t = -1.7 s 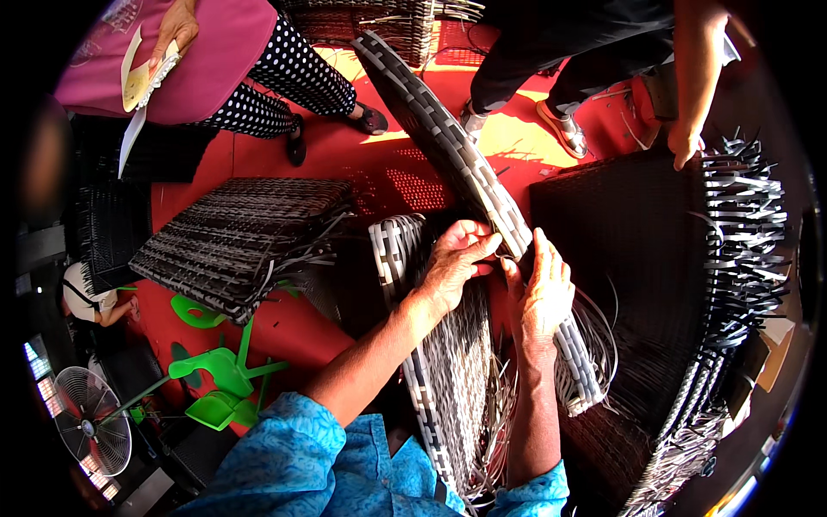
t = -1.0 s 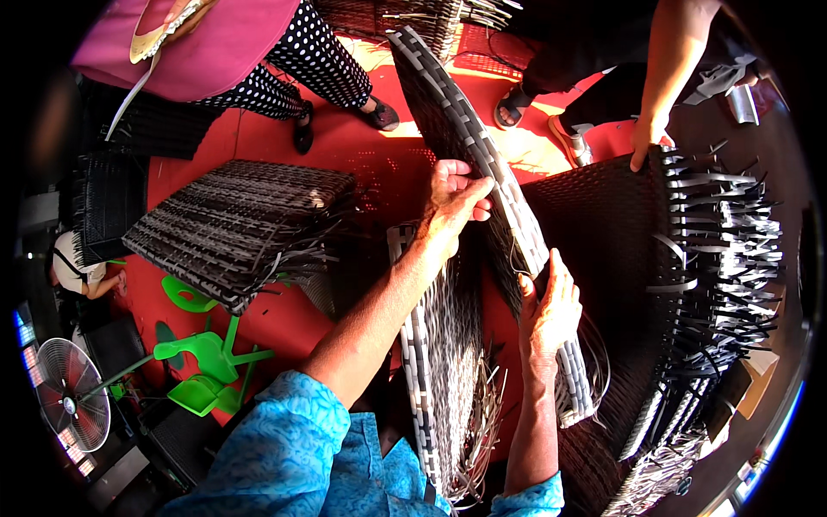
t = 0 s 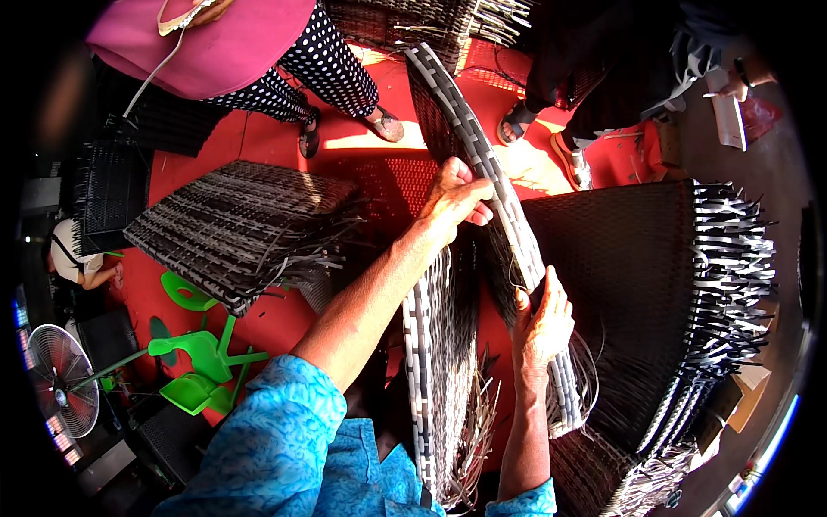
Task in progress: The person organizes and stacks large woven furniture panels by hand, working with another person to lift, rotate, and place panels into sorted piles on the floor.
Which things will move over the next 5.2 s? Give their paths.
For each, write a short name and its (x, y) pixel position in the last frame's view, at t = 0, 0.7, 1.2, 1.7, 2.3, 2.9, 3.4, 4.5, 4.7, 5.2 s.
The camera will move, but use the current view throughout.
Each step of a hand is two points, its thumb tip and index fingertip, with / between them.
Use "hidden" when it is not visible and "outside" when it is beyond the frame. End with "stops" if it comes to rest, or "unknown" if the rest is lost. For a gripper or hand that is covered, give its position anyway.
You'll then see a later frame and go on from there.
grey and white woven panel: (504, 222) (501, 214) (506, 224) (505, 223) (493, 216) (494, 214) (506, 225) (535, 248) (537, 255) (539, 260)
left hand: (494, 182)/(475, 176) (476, 142)/(477, 149) (470, 139)/(458, 142) (473, 139)/(472, 143) (448, 123)/(440, 124) (450, 108)/(446, 115) (494, 191)/(483, 183) (540, 268)/(531, 266) (541, 265)/(530, 266) (553, 305)/(547, 305)
right hand: (519, 287)/(554, 263) (520, 296)/(557, 272) (520, 291)/(555, 267) (520, 296)/(555, 272) (519, 294)/(554, 269) (517, 294)/(552, 269) (521, 291)/(554, 269) (545, 315)/(585, 291) (549, 313)/(582, 294) (557, 327)/(584, 302)

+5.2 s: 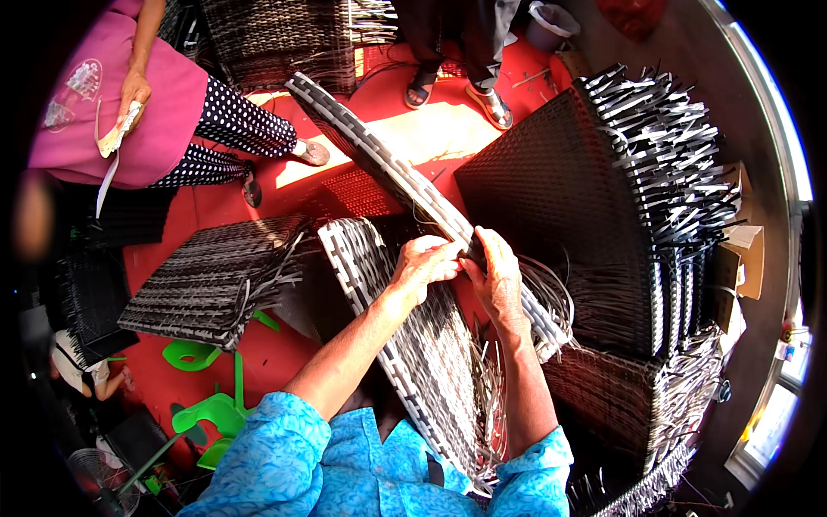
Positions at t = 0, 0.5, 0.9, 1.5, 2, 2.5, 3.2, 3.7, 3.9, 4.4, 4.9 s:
grey and white woven panel: (424, 207) (430, 213) (425, 172) (409, 229) (455, 263) (486, 281) (493, 270) (508, 278) (512, 273) (493, 300) (472, 287)
left hand: (452, 238)/(454, 242) (452, 238)/(451, 244) (465, 253)/(458, 255) unknown
right hand: (469, 257)/(480, 225) (484, 277)/(502, 241) (486, 278)/(509, 241) (472, 313)/(494, 276) (489, 306)/(509, 268) (532, 387)/(545, 380) (555, 363)/(550, 354) (556, 366)/(558, 357) (545, 375)/(558, 367) (552, 399)/(574, 396) (529, 364)/(562, 345)

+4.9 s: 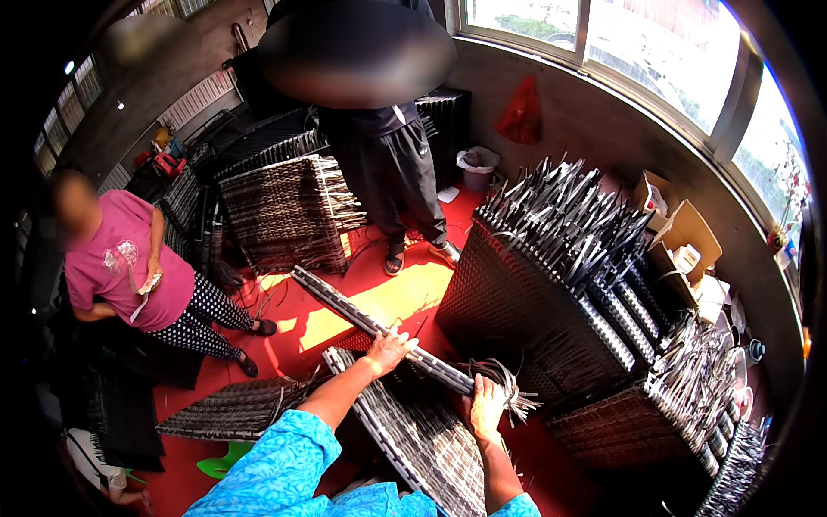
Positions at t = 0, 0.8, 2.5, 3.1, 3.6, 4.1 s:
left hand: (402, 351)/(415, 339) (425, 377)/(425, 378) (436, 380)/(438, 381) (469, 396)/(470, 399) (474, 398)/(470, 402) (467, 404)/(474, 388)
right hand: (465, 396)/(479, 373) (466, 392)/(476, 369) (466, 400)/(469, 373) (487, 399)/(488, 384) stops

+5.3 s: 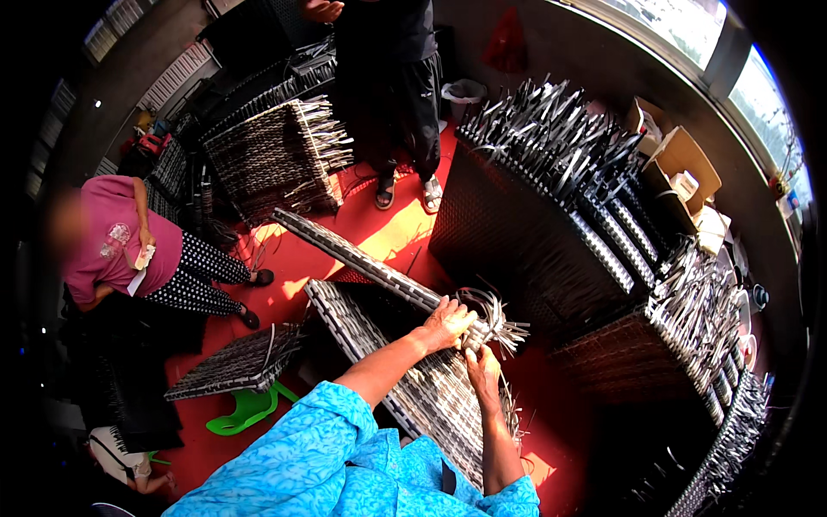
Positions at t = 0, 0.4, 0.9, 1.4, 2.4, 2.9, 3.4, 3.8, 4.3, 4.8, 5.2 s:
grey and white woven panel: (413, 381) (413, 381) (404, 360) (404, 364) (414, 372) (413, 372) stops
left hand: (459, 337)/(472, 310) (410, 329)/(424, 301) (351, 413)/(359, 381) (354, 408)/(358, 383) (362, 396)/(371, 370) stops
right hand: (468, 348)/(477, 342) (427, 436)/(436, 427) (435, 457)/(445, 452) (436, 461)/(447, 451) (447, 475)/(458, 469) stops

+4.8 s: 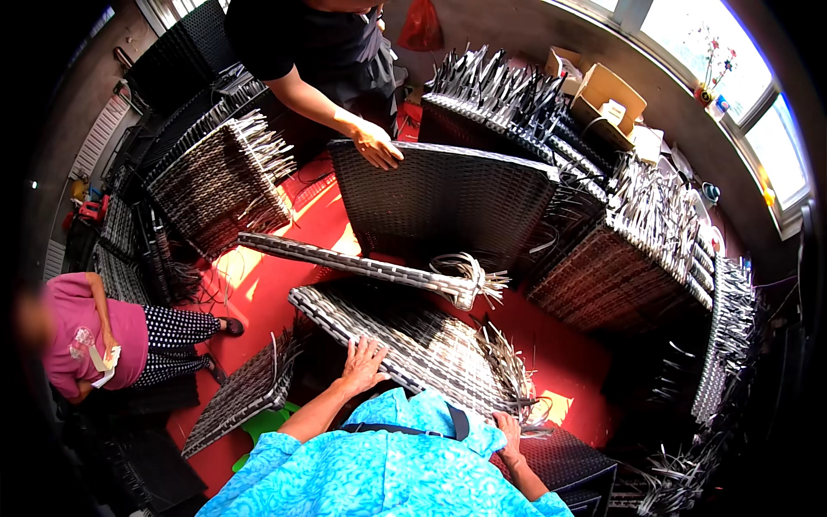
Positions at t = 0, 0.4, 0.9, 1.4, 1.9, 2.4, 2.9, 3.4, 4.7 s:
grey and white woven panel: (413, 346) (413, 343) (419, 341) (418, 340) (413, 337) (409, 334) (408, 334) (410, 334) (419, 369)
right hand: (486, 422)/(495, 411) (487, 420)/(495, 411) (429, 394)/(440, 370) unknown

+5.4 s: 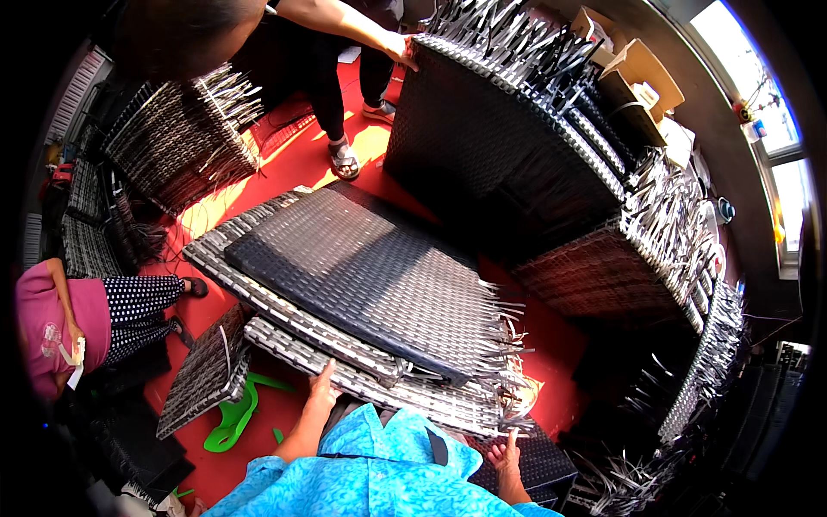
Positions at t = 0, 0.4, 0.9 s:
right hand: (514, 428)/(511, 440) (501, 419)/(483, 415) (496, 413)/(485, 414)

